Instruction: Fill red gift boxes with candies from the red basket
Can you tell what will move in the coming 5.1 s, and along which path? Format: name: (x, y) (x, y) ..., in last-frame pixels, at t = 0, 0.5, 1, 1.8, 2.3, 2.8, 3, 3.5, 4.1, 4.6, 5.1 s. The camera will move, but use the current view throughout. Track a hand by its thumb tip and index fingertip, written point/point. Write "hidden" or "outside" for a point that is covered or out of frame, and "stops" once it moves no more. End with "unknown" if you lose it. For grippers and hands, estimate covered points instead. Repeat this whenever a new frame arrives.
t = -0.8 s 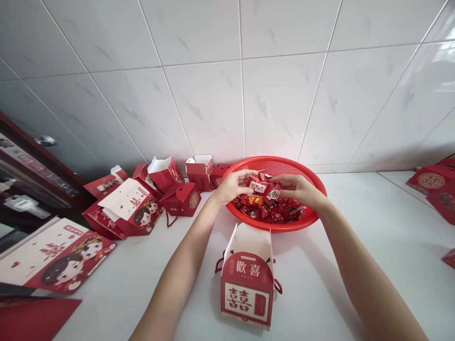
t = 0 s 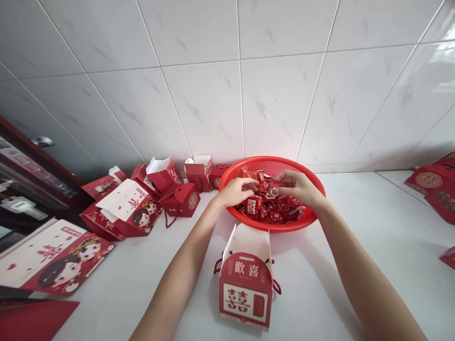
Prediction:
red candy with round white label: (272, 192) (261, 189) (259, 187) (252, 181) (250, 185) (250, 185) (250, 185) (250, 186) (252, 193) stops
red candy with pale wrapper ends: hidden hidden hidden (282, 182) (271, 179) (264, 188) (262, 184) (263, 181) (263, 177) (280, 185) hidden
left hand: (254, 193)/(262, 186) (258, 184)/(255, 187) (260, 185)/(258, 188) (252, 177)/(249, 179) (251, 181)/(254, 182) (260, 182)/(255, 192) (259, 179)/(252, 191) (255, 172)/(256, 193) (261, 185)/(255, 192) (258, 184)/(256, 188) (259, 184)/(259, 187)
right hand: (273, 190)/(276, 184) (263, 194)/(261, 189) (273, 175)/(271, 180) (283, 179)/(293, 182) (274, 176)/(278, 180) (264, 182)/(264, 179) (262, 185)/(266, 188) (267, 183)/(270, 187) (266, 181)/(268, 181) (282, 182)/(283, 187) (284, 198)/(274, 200)

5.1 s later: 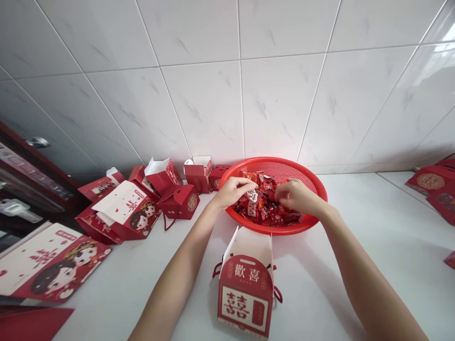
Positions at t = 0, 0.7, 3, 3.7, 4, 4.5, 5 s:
left hand: (259, 186)/(259, 189) (259, 185)/(259, 190) (256, 177)/(260, 190) (264, 189)/(255, 194) (262, 186)/(249, 197) (256, 176)/(257, 187) (259, 181)/(255, 188)
right hand: (285, 200)/(274, 202) (284, 216)/(270, 220) (268, 215)/(265, 210) (261, 194)/(262, 183) (262, 185)/(265, 189) (264, 177)/(268, 183) (260, 179)/(261, 183)

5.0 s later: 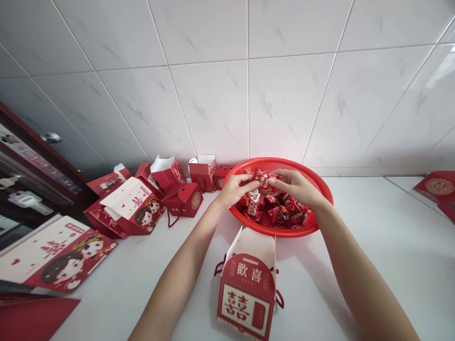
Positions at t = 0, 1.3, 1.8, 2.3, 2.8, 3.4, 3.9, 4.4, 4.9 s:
red candy with round white label: (255, 195) (250, 187) (249, 186) (250, 185) hidden hidden hidden (250, 184) (250, 185)
bunch of red wrapped candies: (263, 180) (259, 173) (256, 171) (255, 169) (259, 175) (260, 175) (262, 176) (255, 170) (256, 170)
left hand: (264, 182)/(260, 189) (257, 175)/(254, 180) (256, 173)/(256, 172) (254, 172)/(253, 174) (260, 179)/(254, 187) (258, 176)/(251, 185) (263, 183)/(260, 182) (253, 171)/(248, 180) (253, 173)/(243, 184)
right hand: (265, 179)/(266, 184) (259, 198)/(255, 203) (273, 174)/(278, 172) (278, 171)/(284, 163) (265, 183)/(264, 178) (264, 179)/(267, 170) (266, 179)/(267, 168) (274, 202)/(262, 199) (266, 210)/(261, 207)

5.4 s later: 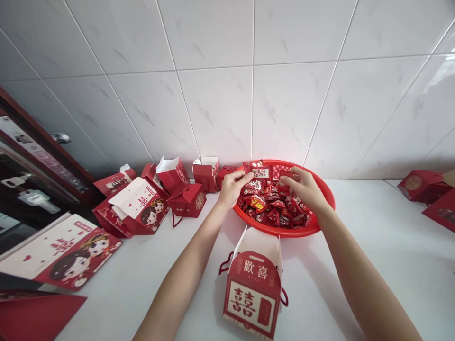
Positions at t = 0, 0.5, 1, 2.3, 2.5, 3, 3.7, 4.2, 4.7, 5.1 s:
left hand: (257, 173)/(253, 181) (258, 174)/(254, 180) (258, 173)/(252, 181) (257, 174)/(251, 183) (258, 174)/(251, 184) (261, 176)/(249, 188) stops
right hand: (278, 178)/(285, 180) (280, 179)/(294, 178) (274, 178)/(284, 177) (281, 176)/(282, 172) (282, 172)/(280, 170) (273, 178)/(268, 179) (269, 183)/(270, 168) (269, 184)/(268, 171) (267, 186)/(268, 173) (266, 187)/(268, 174)

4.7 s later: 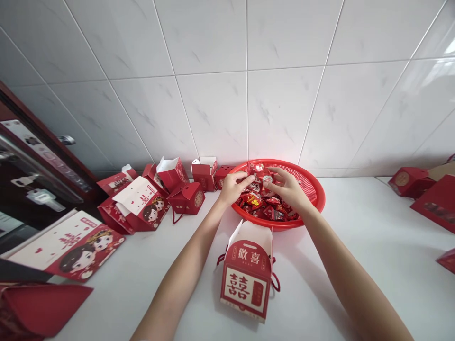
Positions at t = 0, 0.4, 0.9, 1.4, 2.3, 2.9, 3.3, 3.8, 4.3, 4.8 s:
bunch of red wrapped candies: (260, 173) (259, 174) (261, 176) (260, 175) (267, 176) (269, 173) (276, 171) (270, 174) stops
left hand: (257, 175)/(244, 186) (256, 175)/(245, 187) (255, 176)/(250, 186) (259, 178)/(244, 189) (262, 173)/(260, 183) (260, 179)/(252, 191) (258, 186)/(259, 172) (258, 177)/(262, 181) (266, 179)/(266, 178) (263, 175)/(262, 185)
right hand: (261, 182)/(262, 170) (260, 183)/(263, 171) (262, 183)/(266, 168) (263, 183)/(264, 175) (272, 189)/(270, 182) (277, 184)/(275, 177) (286, 177)/(286, 172) (279, 177)/(279, 174) (276, 176)/(276, 173) (276, 174)/(274, 166)

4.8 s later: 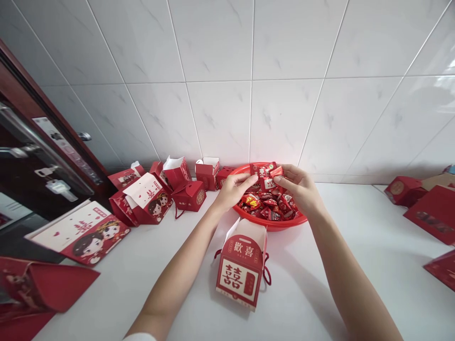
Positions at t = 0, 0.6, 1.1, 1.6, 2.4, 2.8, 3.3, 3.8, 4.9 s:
red gift box with 歡喜 print and cord handles: (242, 264) (242, 264) (237, 281) (240, 266) (251, 258) (253, 265) (257, 268) (258, 272) (254, 264)
red candy with round white label: hidden (246, 217) (236, 229) (236, 220) (230, 232) (238, 242) (252, 257) hidden hidden
bunch of red wrapped candies: (266, 176) (261, 195) (264, 206) (279, 282) hidden hidden (301, 273) (295, 277) (296, 253)
left hand: (261, 177)/(260, 186) (250, 222)/(256, 215) (231, 233)/(247, 227) (234, 224)/(245, 212) (235, 242)/(236, 227) (246, 289)/(245, 246) (246, 275)/(247, 276) (238, 283)/(235, 284) (251, 268)/(245, 267)
right hand: (272, 177)/(272, 170) (270, 193)/(271, 190) (270, 204)/(269, 203) (285, 275)/(247, 256) unknown

